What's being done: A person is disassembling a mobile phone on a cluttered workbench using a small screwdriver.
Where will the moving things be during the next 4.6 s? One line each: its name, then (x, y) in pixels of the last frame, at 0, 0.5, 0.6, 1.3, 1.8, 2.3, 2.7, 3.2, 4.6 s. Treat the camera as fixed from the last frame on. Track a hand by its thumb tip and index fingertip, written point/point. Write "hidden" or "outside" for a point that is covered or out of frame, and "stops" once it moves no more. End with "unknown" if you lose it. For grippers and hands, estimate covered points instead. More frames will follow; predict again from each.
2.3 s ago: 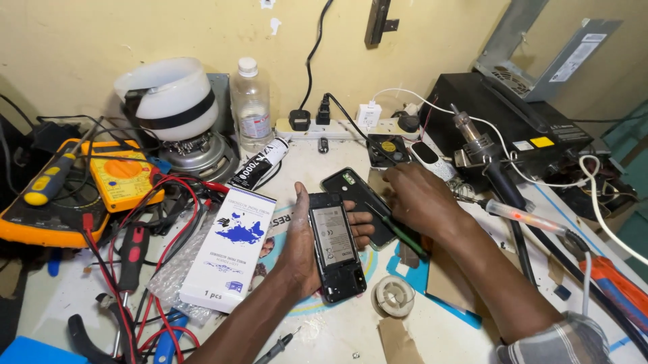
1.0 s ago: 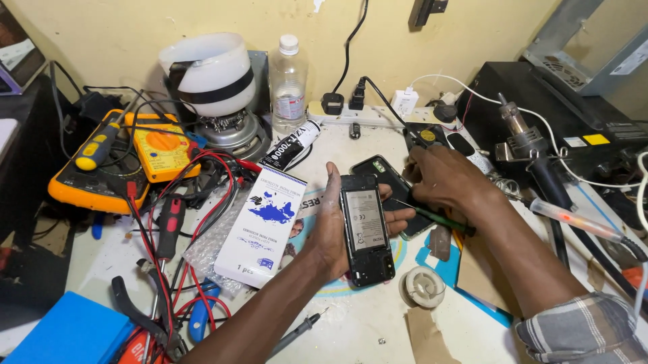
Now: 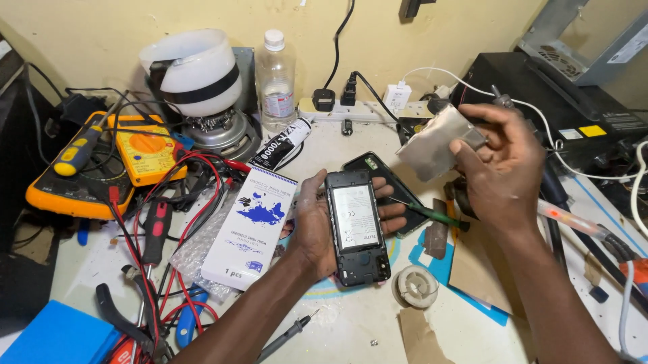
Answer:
black smartphone with back removed: (356, 229) (363, 226) (366, 229) (369, 240) (374, 235) (377, 239) (376, 239) (369, 233) (353, 221)
thin metal shield plate: (439, 145) (405, 197) (392, 211) (371, 227) (374, 225) (376, 230) (375, 229) (369, 224) (352, 211)
small green screwdriver: (429, 213) hidden hidden hidden hidden hidden hidden hidden (438, 202)
left hand: (326, 168)/(386, 181) (342, 172)/(378, 179) (347, 173)/(388, 182) (361, 173)/(404, 200) (373, 193)/(387, 184) (390, 200)/(396, 190) (397, 212)/(398, 195) (384, 202)/(386, 178) (378, 203)/(377, 178)
right hand: (452, 142)/(467, 109) (423, 197)/(427, 158) (404, 209)/(407, 172) (375, 217)/(378, 190) (379, 216)/(389, 182) (397, 198)/(399, 177) (396, 198)/(399, 179) (428, 193)/(430, 181) (436, 210)/(439, 197)

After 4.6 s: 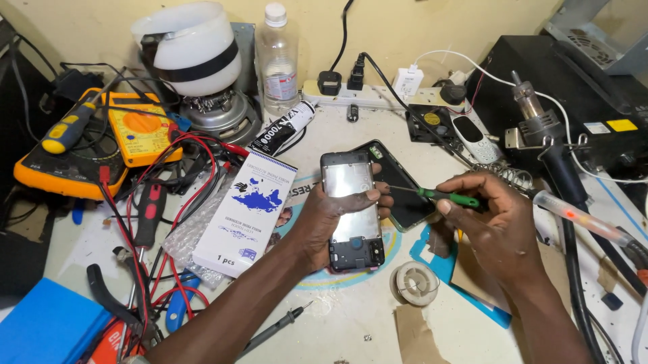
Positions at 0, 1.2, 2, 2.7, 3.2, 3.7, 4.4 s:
black smartphone with back removed: (351, 212) (351, 210) (347, 208) (345, 206) (348, 209) (363, 218) (365, 225)
thin metal shield plate: (351, 202) (351, 201) (346, 199) (344, 197) (348, 199) (364, 211) (367, 217)
small green screwdriver: (443, 196) (443, 200) (439, 200) (434, 199) (434, 195) (463, 189) (453, 196)
left hand: (378, 195)/(379, 168) (380, 196)/(379, 165) (377, 190)/(372, 162) (375, 188)/(369, 159) (371, 181)/(374, 162) (380, 182)/(394, 193) (387, 196)/(402, 209)
right hand: (441, 205)/(445, 191) (439, 205)/(443, 193) (435, 203)/(436, 194) (431, 205)/(431, 193) (437, 201)/(437, 189) (455, 192)/(468, 180) (442, 196)/(453, 189)

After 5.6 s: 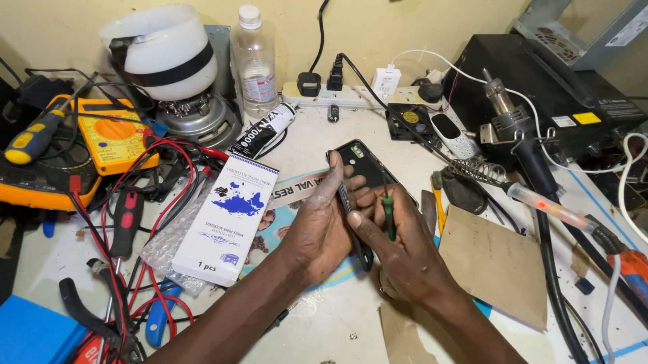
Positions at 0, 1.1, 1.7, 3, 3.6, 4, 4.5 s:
thin metal shield plate: (346, 204) (397, 194) (415, 197) (354, 200) (351, 201) (345, 201) (346, 204)
small green screwdriver: (389, 212) (445, 193) (465, 197) (386, 211) (395, 205) (410, 207) (410, 209)
left hand: (332, 156)/(352, 171) (369, 209)/(347, 191) (345, 170)/(375, 176) (328, 162)/(356, 157) (349, 182)/(345, 170) (333, 167)/(361, 165) (348, 184)/(364, 165)
right hand: (354, 214)/(363, 216) (399, 196)/(436, 204) (408, 194)/(454, 203) (347, 219)/(379, 225) (354, 209)/(371, 188) (366, 229)/(407, 220) (364, 232)/(407, 223)

